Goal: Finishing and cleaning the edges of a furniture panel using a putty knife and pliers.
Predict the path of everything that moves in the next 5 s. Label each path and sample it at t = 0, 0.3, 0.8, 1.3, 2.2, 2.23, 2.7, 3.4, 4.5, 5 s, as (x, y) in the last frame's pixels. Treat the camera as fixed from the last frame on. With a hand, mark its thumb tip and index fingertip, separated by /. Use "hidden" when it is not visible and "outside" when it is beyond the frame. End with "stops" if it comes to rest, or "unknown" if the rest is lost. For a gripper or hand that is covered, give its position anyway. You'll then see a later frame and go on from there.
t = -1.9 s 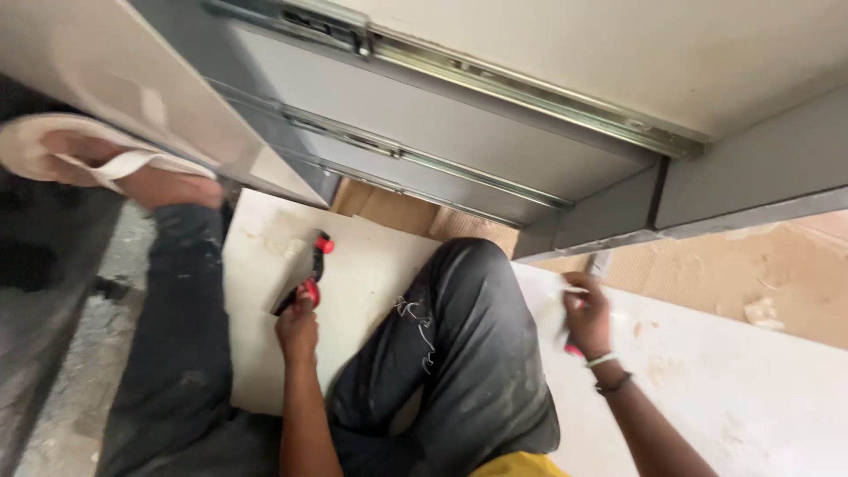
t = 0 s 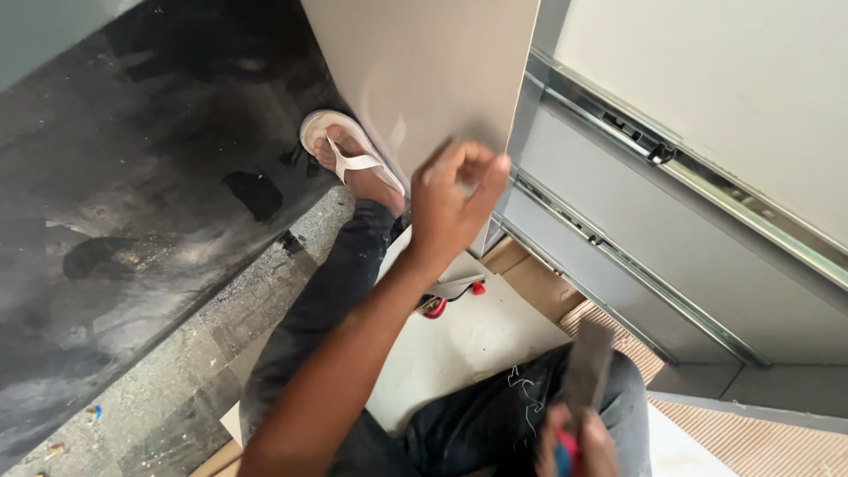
flat metal file with red and blue handle: hidden (481, 242) (459, 231) (454, 235) (459, 231) (459, 231) (457, 234) (464, 238) (466, 219) (462, 225)
left hand: (508, 166)/(492, 168) (498, 228)/(479, 204) (460, 221)/(453, 207) (466, 208)/(449, 203) (473, 210)/(454, 205) (472, 209)/(454, 205) (476, 211)/(459, 208) (479, 207)/(462, 211) (481, 194)/(460, 196) (479, 197)/(461, 199)

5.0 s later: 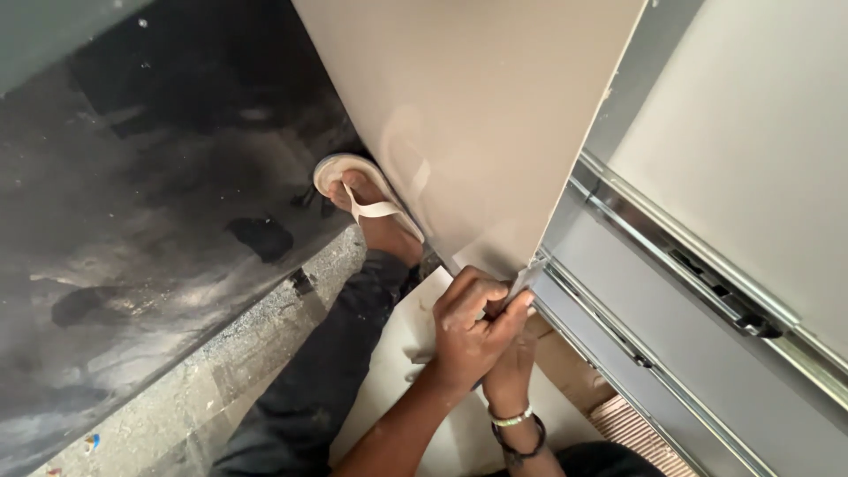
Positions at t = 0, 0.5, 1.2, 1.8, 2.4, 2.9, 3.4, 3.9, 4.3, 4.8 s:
flat metal file with red and blue handle: (501, 311) (501, 306) (503, 316) (504, 312) (506, 310) (503, 310) (506, 306) (512, 298) stops
left hand: (529, 296)/(507, 296) (530, 287)/(504, 287) (529, 293)/(503, 297) (533, 285)/(506, 290) (538, 280)/(511, 287) (540, 273)/(508, 280) (545, 267)/(512, 278) (550, 260)/(518, 271) (555, 250)/(523, 264) (555, 246)/(527, 258)
right hand: (491, 318)/(490, 305) (490, 322)/(496, 308) (488, 319)/(492, 297) (488, 317)/(491, 292) (498, 314)/(489, 301) (502, 308)/(484, 288) (507, 304)/(488, 279) (512, 296)/(493, 277) (503, 300)/(503, 278) (513, 284)/(499, 261)

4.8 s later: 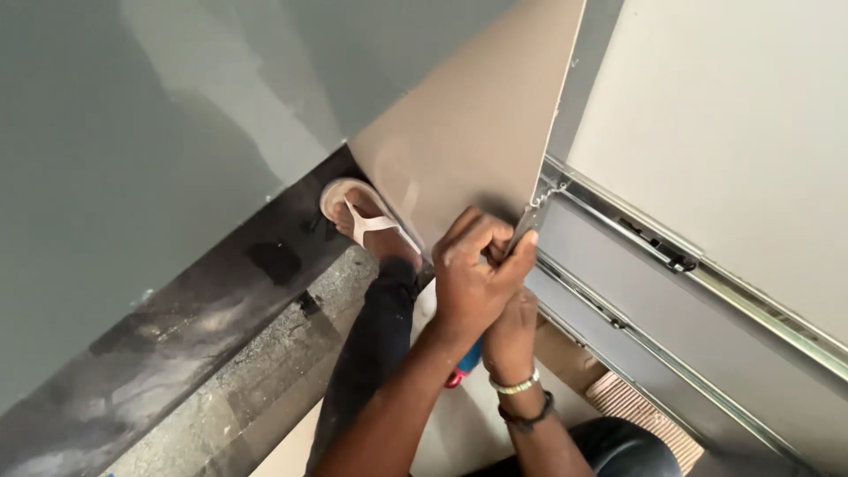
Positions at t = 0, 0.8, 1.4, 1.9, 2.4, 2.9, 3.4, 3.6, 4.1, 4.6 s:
flat metal file with red and blue handle: (500, 285) (502, 281) (503, 279) (509, 274) (510, 267) (524, 341) (548, 361) (551, 361) (540, 355) (537, 350)
left hand: (527, 234)/(505, 246) (532, 230)/(506, 248) (535, 224)/(506, 242) (539, 218)/(509, 236) (549, 207)/(516, 222) (554, 271)/(536, 261) (556, 196)/(517, 214) (548, 211)/(518, 225) (523, 266)/(503, 271) (513, 282)/(490, 286)
right hand: (498, 274)/(484, 256) (497, 282)/(483, 278) (495, 277)/(490, 269) (504, 275)/(484, 286) (524, 257)/(489, 283) (542, 338)/(503, 350) (564, 355)/(529, 367) (569, 355)/(532, 367) (554, 346)/(523, 359) (550, 342)/(519, 354)

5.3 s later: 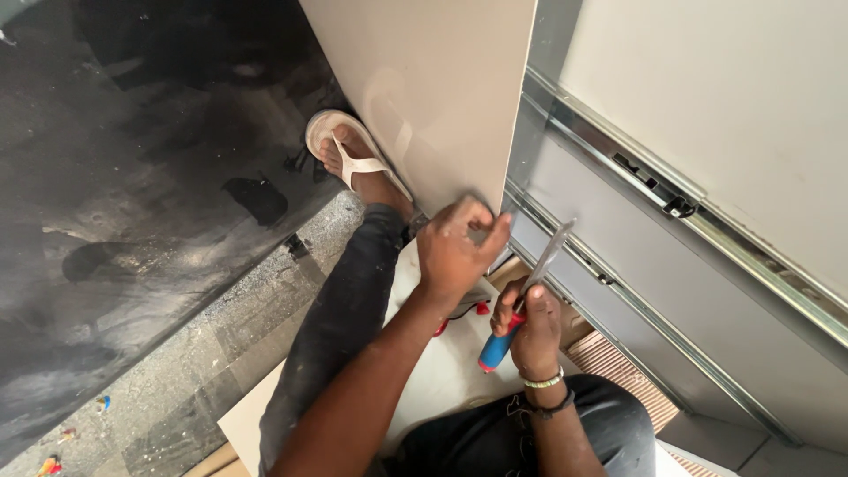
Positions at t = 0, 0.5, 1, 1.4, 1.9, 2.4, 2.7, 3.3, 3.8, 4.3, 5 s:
flat metal file with red and blue handle: (526, 297) (528, 294) (540, 312) (609, 457) (621, 395) (534, 383) (525, 385) (543, 338) (511, 258) (500, 251) (493, 257)
left hand: (508, 216)/(484, 223) (526, 172)/(492, 175) (555, 151)/(501, 149) (574, 124)/(524, 132) (447, 304)/(433, 292) (524, 247)/(488, 242) (517, 238)/(491, 240) (542, 282)/(555, 295) (552, 236)/(557, 243) (510, 247)/(513, 278) (506, 248)/(505, 278)
right hand: (540, 287)/(509, 300) (543, 285)/(511, 298) (546, 309)/(523, 316) (584, 458)/(576, 448) (583, 417)/(568, 410) (522, 377)/(517, 385) (515, 374)/(506, 383) (527, 340)/(513, 342) (515, 305)/(463, 318) (494, 285)/(466, 292) (499, 285)/(474, 280)

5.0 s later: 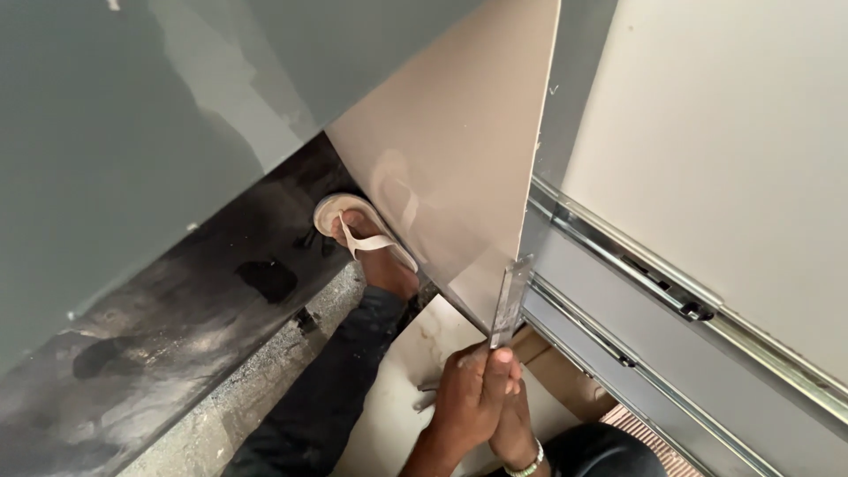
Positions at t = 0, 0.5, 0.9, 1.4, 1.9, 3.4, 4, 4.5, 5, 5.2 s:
flat metal file with red and blue handle: (497, 348) (496, 350) (503, 352) (507, 342) (506, 344) (575, 367) (565, 355) (521, 314) (507, 311) (510, 308)
left hand: (507, 350)/(509, 375) (509, 351)/(511, 372) (513, 357)/(517, 378) (515, 346)/(521, 372) (514, 348)/(517, 375) (541, 258)/(504, 250) (552, 187)/(508, 188) (519, 237)/(514, 231) (538, 243)/(502, 261) (544, 245)/(506, 260)
right hand: (505, 375)/(480, 366) (505, 378)/(479, 371) (512, 376)/(488, 361) (520, 381)/(487, 360) (514, 382)/(486, 368) (587, 411)/(511, 383) (576, 407)/(521, 337) (533, 355)/(497, 309) (514, 353)/(473, 330) (515, 353)/(469, 344)

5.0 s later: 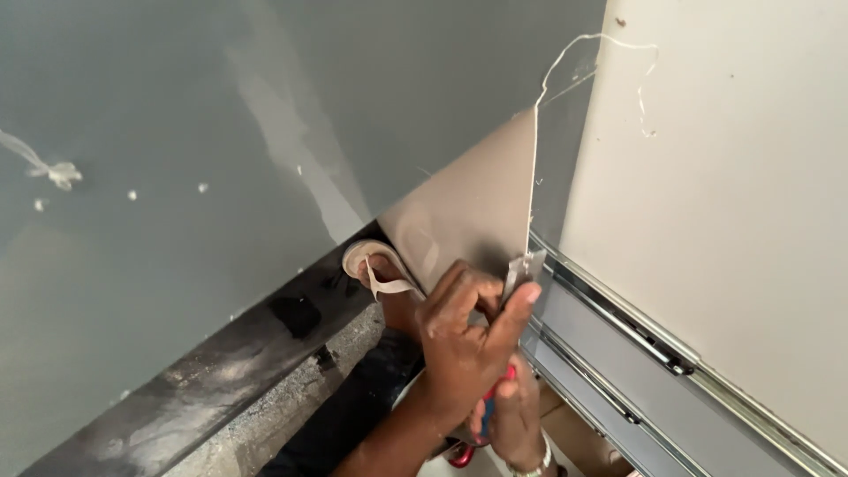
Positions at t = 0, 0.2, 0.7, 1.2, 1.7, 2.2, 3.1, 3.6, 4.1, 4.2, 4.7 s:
flat metal file with red and blue handle: (506, 347) (508, 345) (509, 351) (512, 339) (519, 327) (521, 320) (521, 309) (523, 317) (525, 308) (524, 318) (525, 293)
left hand: (532, 287)/(500, 301) (538, 289)/(503, 300) (544, 285)/(508, 302) (549, 266)/(513, 284) (555, 258)/(518, 273) (562, 241)/(524, 263) (556, 226)/(519, 249) (555, 223)/(518, 246) (564, 218)/(520, 244) (566, 215)/(519, 241) (565, 196)/(524, 227)
right hand: (513, 388)/(477, 364) (512, 389)/(472, 377) (518, 389)/(463, 368) (519, 377)/(477, 350) (523, 369)/(482, 347) (527, 363)/(477, 335) (529, 350)/(491, 325) (533, 351)/(495, 323) (532, 346)/(492, 321) (535, 345)/(490, 319) (535, 336)/(490, 316)

